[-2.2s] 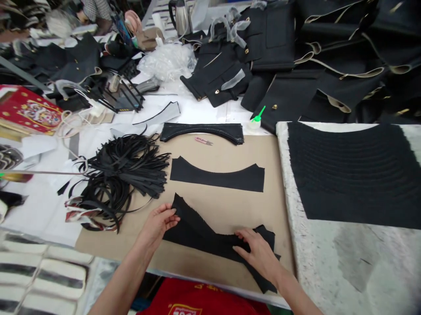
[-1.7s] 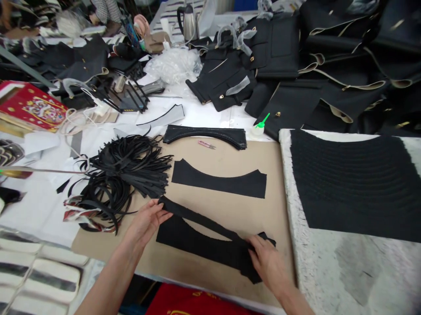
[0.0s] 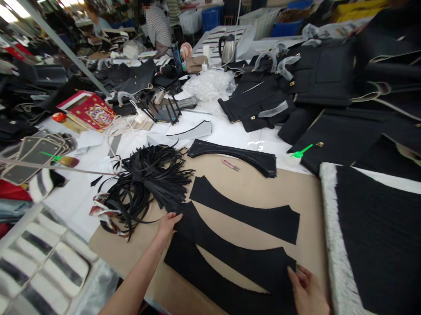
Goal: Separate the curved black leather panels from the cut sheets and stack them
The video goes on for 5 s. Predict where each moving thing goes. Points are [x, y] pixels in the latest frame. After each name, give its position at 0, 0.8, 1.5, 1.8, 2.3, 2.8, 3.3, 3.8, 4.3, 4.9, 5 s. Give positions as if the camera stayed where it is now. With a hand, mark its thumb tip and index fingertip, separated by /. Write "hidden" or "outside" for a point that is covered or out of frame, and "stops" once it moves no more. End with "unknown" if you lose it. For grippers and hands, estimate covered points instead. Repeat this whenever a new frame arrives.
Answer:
curved black leather panel: [230, 255] [237, 219] [243, 220] [243, 218] [243, 218] [237, 215] stops
curved black leather panel: [217, 290] [217, 290] [217, 290] [217, 290] [217, 290] [217, 290] [217, 290] [217, 290] [230, 298] [218, 270] [245, 285]
left hand: [184, 214]/[179, 217] [198, 195]/[193, 196] [197, 193]/[190, 198] [195, 192]/[192, 197] [195, 191]/[194, 195] [200, 191]/[191, 187] [226, 216]/[230, 210] [206, 207]/[208, 204] [159, 238]/[160, 238] [180, 254]/[184, 245] [183, 259]/[186, 244]
right hand: [293, 269]/[297, 268] [296, 228]/[308, 222] [294, 225]/[306, 219] [294, 223]/[305, 220] [292, 224]/[304, 220] [298, 225]/[306, 219] [297, 224]/[305, 218] [236, 239]/[232, 237] [177, 250]/[173, 249] [226, 256]/[224, 261] [276, 271]/[268, 272]

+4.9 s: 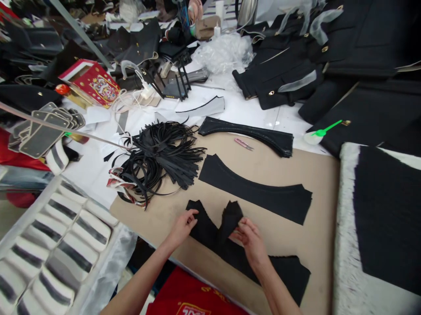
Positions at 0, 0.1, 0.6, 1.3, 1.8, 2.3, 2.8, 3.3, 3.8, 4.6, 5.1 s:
curved black leather panel: [230, 236] [255, 249] [276, 252] [319, 259] [246, 237] [244, 234] [254, 208] [250, 203] [245, 200] [252, 204] [253, 204]
left hand: [196, 221]/[200, 214] [199, 226]/[201, 214] [207, 228]/[208, 218] [286, 271]/[273, 258] [218, 232]/[214, 231] [208, 222]/[206, 217] [215, 179]/[211, 180] [210, 173]/[204, 177] [209, 174]/[204, 177] [206, 174]/[203, 177] [207, 173]/[206, 175]
right hand: [242, 223]/[239, 228] [292, 236]/[283, 238] unknown

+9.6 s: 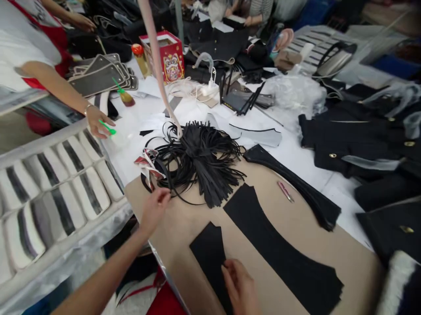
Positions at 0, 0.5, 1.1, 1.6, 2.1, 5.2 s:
curved black leather panel: [226, 298] outside outside outside outside outside
left hand: [168, 194]/[170, 191] [190, 249]/[191, 246] [194, 248]/[194, 245] [211, 250]/[212, 246] [204, 248]/[207, 246] unknown
right hand: [225, 266]/[224, 268] [212, 251]/[209, 245] [213, 251]/[208, 248] [219, 258]/[215, 260] [226, 265]/[224, 266] outside

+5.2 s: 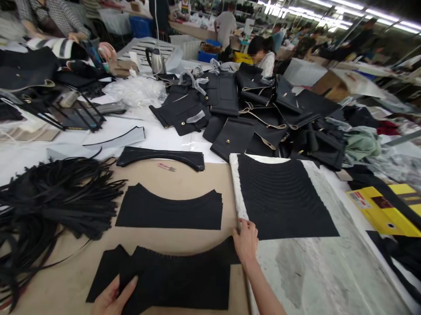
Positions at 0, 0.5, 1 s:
curved black leather panel: [184, 276] [186, 267] [178, 258]
right hand: [238, 229]/[240, 221] [250, 245]/[254, 241] [229, 252]/[233, 253]

